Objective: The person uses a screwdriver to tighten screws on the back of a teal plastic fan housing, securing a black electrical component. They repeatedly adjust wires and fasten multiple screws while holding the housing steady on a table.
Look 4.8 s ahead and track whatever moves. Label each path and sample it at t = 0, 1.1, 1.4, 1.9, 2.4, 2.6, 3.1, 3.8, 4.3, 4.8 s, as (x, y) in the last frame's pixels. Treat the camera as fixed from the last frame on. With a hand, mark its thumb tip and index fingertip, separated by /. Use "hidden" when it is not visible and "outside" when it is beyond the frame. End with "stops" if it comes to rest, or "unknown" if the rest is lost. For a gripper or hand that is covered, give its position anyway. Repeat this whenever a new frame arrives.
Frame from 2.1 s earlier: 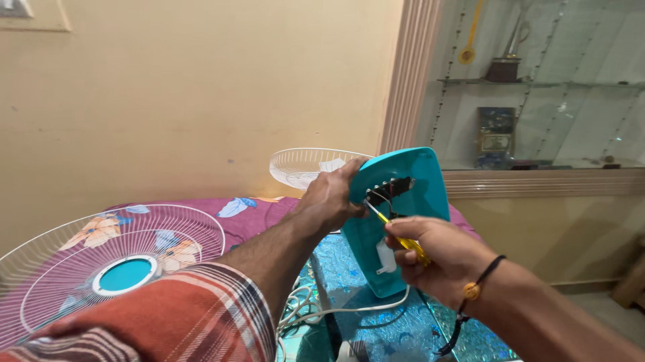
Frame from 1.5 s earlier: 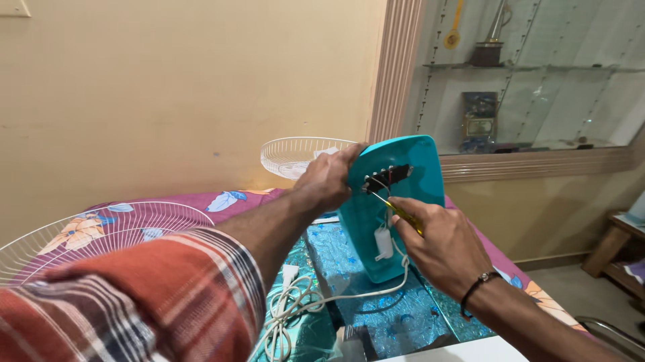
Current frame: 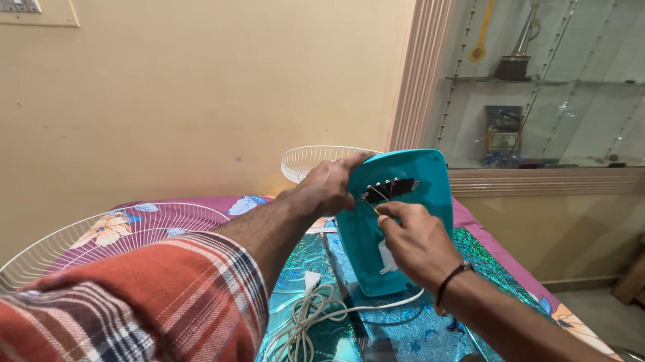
yellow-handled screwdriver: (386, 217) (392, 220) (389, 221) (383, 215) (386, 219) (383, 221) (396, 222) stops
left hand: (347, 204)/(371, 153) (343, 198)/(368, 156) (342, 199)/(369, 157) (341, 198)/(366, 153) (343, 202)/(364, 153) (349, 211)/(366, 154) (358, 214)/(367, 156) stops
right hand: (380, 214)/(377, 204) (388, 227)/(385, 214) (388, 228)/(383, 214) (387, 226)/(383, 215) (390, 208)/(373, 217) (392, 212)/(374, 218) (393, 229)/(385, 208) (397, 229)/(383, 209) stops

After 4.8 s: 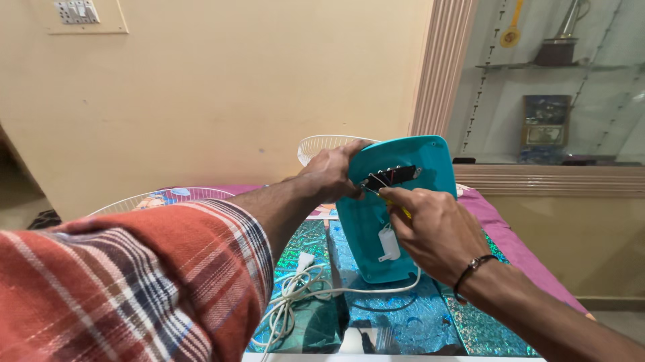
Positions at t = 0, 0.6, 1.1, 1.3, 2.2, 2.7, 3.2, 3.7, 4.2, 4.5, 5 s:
yellow-handled screwdriver: (396, 205) (382, 201) (386, 203) (396, 210) (393, 203) (386, 199) (387, 206) (405, 201) (398, 192) stops
left hand: (361, 199)/(372, 147) (360, 198)/(371, 144) (360, 193)/(371, 142) (359, 189)/(372, 143) (361, 195)/(373, 145) (352, 184)/(373, 142) (352, 179)/(372, 140) (349, 183)/(374, 143) stops
right hand: (392, 210)/(383, 191) (382, 194)/(378, 200) (398, 200)/(375, 196) (406, 207)/(386, 215) (394, 209)/(381, 190) (384, 195)/(380, 191) (398, 201)/(377, 197) (398, 205)/(418, 198) (394, 196)/(402, 189) (391, 194)/(396, 184) (386, 192)/(399, 187)

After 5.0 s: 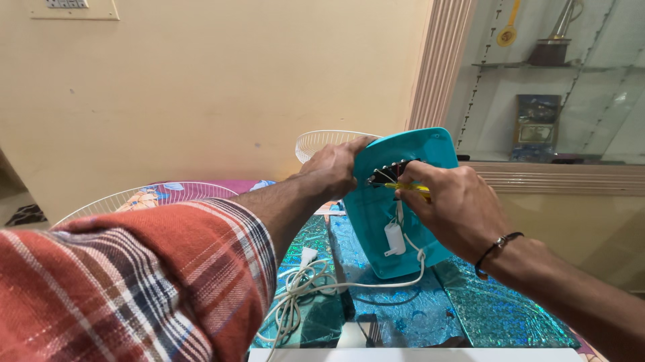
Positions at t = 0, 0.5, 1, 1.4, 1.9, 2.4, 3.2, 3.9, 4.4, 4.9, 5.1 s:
yellow-handled screwdriver: (405, 186) (393, 190) (392, 199) (392, 204) (417, 208) (403, 200) (400, 196) (389, 193) (398, 201) (408, 195) (405, 202)
left hand: (349, 180)/(374, 141) (353, 183)/(373, 140) (350, 184)/(369, 140) (349, 184)/(371, 140) (350, 178)/(377, 135) (359, 193)/(377, 141) (366, 194)/(376, 142) (366, 192)/(378, 141) (364, 193)/(378, 139) (361, 199)/(380, 141) (367, 198)/(381, 139)
right hand: (395, 189)/(407, 184) (397, 192)/(403, 192) (398, 193)/(392, 216) (400, 196)/(382, 208) (427, 197)/(417, 218) (412, 212)/(400, 189) (403, 203)/(397, 189) (392, 194)/(392, 198) (405, 193)/(383, 202) (405, 191)/(395, 202) (404, 211)/(411, 205)

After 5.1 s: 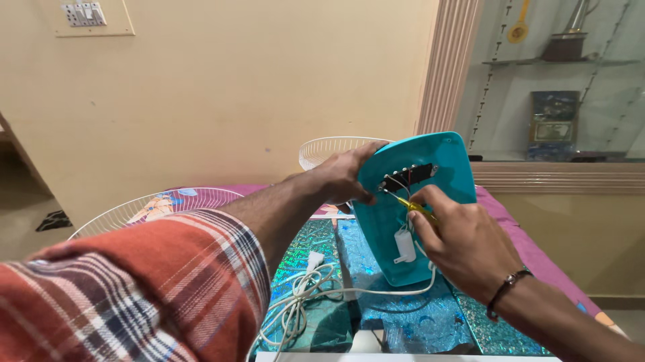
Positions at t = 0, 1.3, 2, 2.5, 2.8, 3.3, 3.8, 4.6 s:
yellow-handled screwdriver: (414, 207) (415, 204) (407, 201) (405, 210) (420, 193) (419, 201) (419, 200) (405, 194)
left hand: (376, 203)/(390, 143) (365, 200)/(389, 143) (360, 190)/(385, 143) (361, 188)/(385, 146) (374, 202)/(388, 145) (382, 199)/(385, 145) stops
right hand: (413, 217)/(421, 210) (408, 211)/(412, 199) (415, 195)/(401, 207) (412, 201)/(393, 204) (429, 196)/(417, 203) (410, 207)/(403, 189) (409, 207)/(405, 189) (413, 199)/(409, 194)

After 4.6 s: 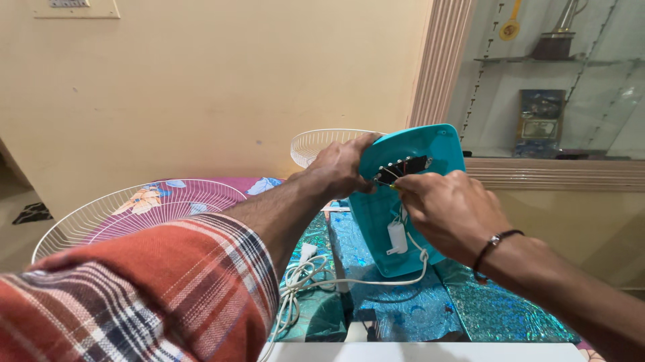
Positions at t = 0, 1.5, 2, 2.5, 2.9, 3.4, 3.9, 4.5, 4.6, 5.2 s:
yellow-handled screwdriver: (398, 187) (412, 193) (411, 192) (400, 193) (404, 197) (410, 198) (412, 190) (399, 183) (398, 185) (397, 194)
left hand: (374, 192)/(379, 139) (376, 192)/(380, 138) (376, 192)/(379, 138) (360, 182)/(380, 139) (357, 180)/(379, 137) (362, 182)/(381, 134) (376, 192)/(380, 137) (376, 192)/(382, 139) (376, 193)/(381, 140) (358, 176)/(379, 138)
right hand: (406, 192)/(403, 187) (409, 201)/(412, 188) (404, 201)/(407, 187) (406, 197)/(410, 200) (412, 188)/(399, 198) (421, 192)/(406, 206) (408, 198)/(406, 185) (405, 194)/(401, 187) (405, 196)/(404, 192) (408, 193)/(396, 204)

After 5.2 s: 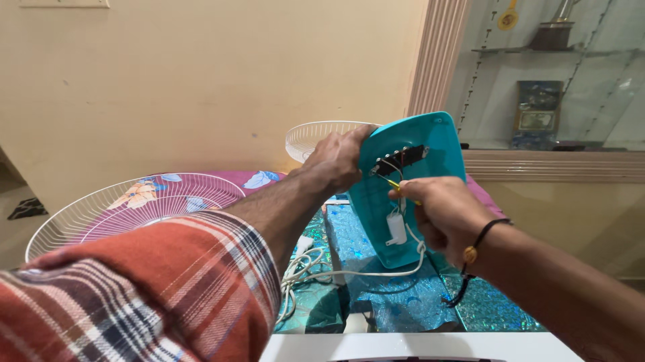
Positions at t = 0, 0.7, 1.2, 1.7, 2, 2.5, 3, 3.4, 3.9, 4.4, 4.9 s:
yellow-handled screwdriver: (397, 187) (415, 180) (418, 181) (412, 181) (411, 180) (402, 182) (404, 192) (414, 187) (415, 189) (414, 188) (399, 183)
left hand: (358, 169)/(378, 131) (359, 166)/(379, 125) (376, 187)/(384, 134) (377, 185)/(382, 133) (378, 184)/(382, 133) (377, 186)/(384, 135) (378, 185)/(380, 132) (376, 183)/(381, 129) (379, 185)/(384, 131) (362, 181)/(381, 133) (362, 175)/(384, 133)
right hand: (409, 186)/(396, 197) (431, 175)/(408, 184) (414, 191)/(406, 171) (406, 190)/(400, 171) (406, 189)/(399, 173) (402, 177)/(398, 180) (410, 186)/(390, 187) (425, 181)/(403, 195) (409, 198)/(405, 177) (407, 196)/(400, 175) (408, 192)/(404, 188)

